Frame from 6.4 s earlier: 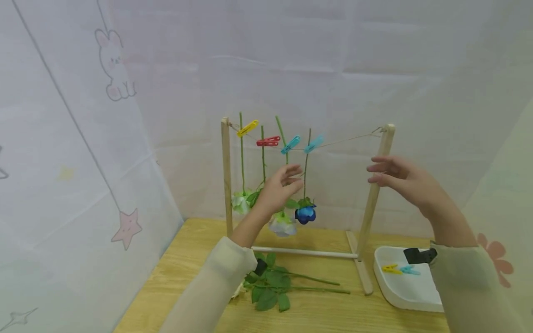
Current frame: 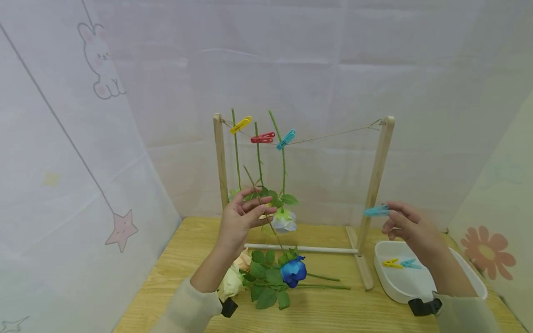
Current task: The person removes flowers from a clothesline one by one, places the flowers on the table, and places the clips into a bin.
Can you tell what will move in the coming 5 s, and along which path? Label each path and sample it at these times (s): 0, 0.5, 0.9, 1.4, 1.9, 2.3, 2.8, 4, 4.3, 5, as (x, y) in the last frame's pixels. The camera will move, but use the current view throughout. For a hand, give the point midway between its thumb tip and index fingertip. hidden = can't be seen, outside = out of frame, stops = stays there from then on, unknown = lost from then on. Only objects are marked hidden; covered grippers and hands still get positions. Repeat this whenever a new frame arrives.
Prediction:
dark blue rose: (292, 269) (277, 275) (260, 281) (242, 271) (223, 261) (223, 264) (229, 272) (235, 270) stops
light blue clothespin: (376, 212) (396, 227) (406, 239) (415, 248) (427, 252) (427, 252) (426, 253) (416, 258) (407, 264) (398, 272)
left hand: (258, 198) (263, 212) (270, 225) (282, 242) (295, 250) (300, 260) (306, 271) (303, 282) (302, 284) (300, 287)
right hand: (380, 211) (401, 227) (411, 240) (420, 248) (430, 254) (431, 255) (431, 254) (417, 259) (409, 265) (402, 272)

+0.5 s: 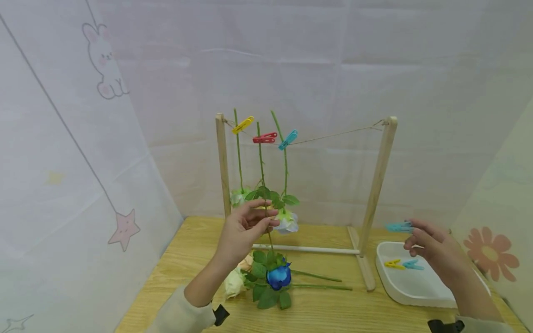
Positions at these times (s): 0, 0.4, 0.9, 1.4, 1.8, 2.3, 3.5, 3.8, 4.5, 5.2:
dark blue rose: (279, 275) (263, 280) (245, 271) (225, 261) (226, 263) (231, 271) (237, 270) (237, 270) (238, 270) (243, 265)
light blue clothespin: (399, 228) (408, 240) (418, 249) (430, 253) (429, 253) (428, 253) (418, 258) (410, 265) (400, 273) (399, 275)
left hand: (265, 212) (272, 225) (284, 242) (297, 250) (301, 260) (308, 271) (305, 282) (304, 284) (302, 287) (292, 282)
right hand: (404, 227) (413, 241) (422, 249) (433, 255) (434, 256) (433, 255) (420, 260) (411, 266) (404, 272) (403, 270)

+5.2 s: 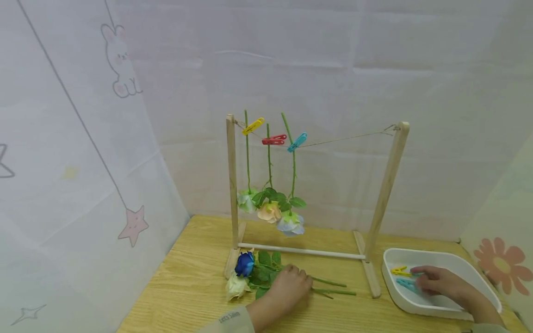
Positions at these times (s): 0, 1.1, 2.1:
left hand: (297, 285) (287, 223) (285, 172)
right hand: (410, 277) (376, 221) (326, 141)

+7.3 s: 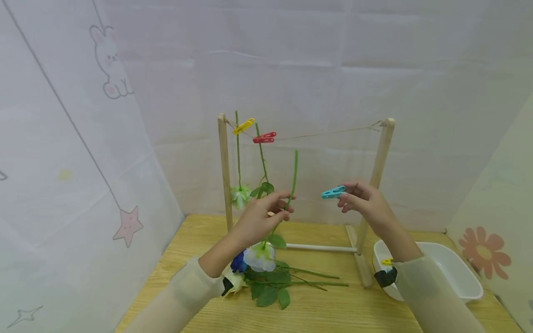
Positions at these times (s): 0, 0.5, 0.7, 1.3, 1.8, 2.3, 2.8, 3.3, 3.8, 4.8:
pale blue-white rose: (261, 255) (252, 264) (244, 260) (219, 248) (214, 261) (212, 287) (222, 294) (224, 301) (222, 291) (221, 290)
turquoise clothespin: (334, 192) (354, 200) (358, 207) (385, 215) (400, 223) (409, 231) (412, 233) (411, 234) (411, 235) (415, 239)
left hand: (286, 205) (291, 218) (294, 228) (298, 257) (297, 274) (298, 291) (298, 287) (299, 292) (297, 293) (298, 288)
right hand: (334, 193) (353, 202) (361, 208) (391, 218) (405, 226) (415, 234) (417, 238) (418, 239) (419, 241) (423, 247)

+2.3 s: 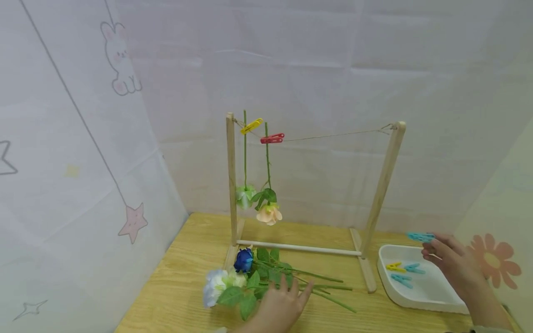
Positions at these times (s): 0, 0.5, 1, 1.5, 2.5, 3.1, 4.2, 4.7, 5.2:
pale blue-white rose: (218, 288) (227, 294) (229, 302) (226, 292) stops
turquoise clothespin: (421, 237) (424, 239) (423, 240) (422, 241) (426, 245) (429, 265) (423, 275) (424, 275) (427, 279)
left hand: (302, 294) (302, 290) (303, 294) (300, 295) (301, 290) (302, 283) (293, 248) (284, 233) (264, 212)
right hand: (423, 240) (425, 243) (425, 244) (427, 246) (431, 253) (429, 268) (422, 276) (424, 276) unknown

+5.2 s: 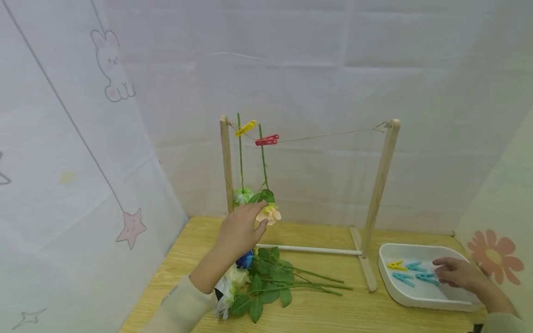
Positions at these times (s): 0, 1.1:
left hand: (262, 214) (252, 177)

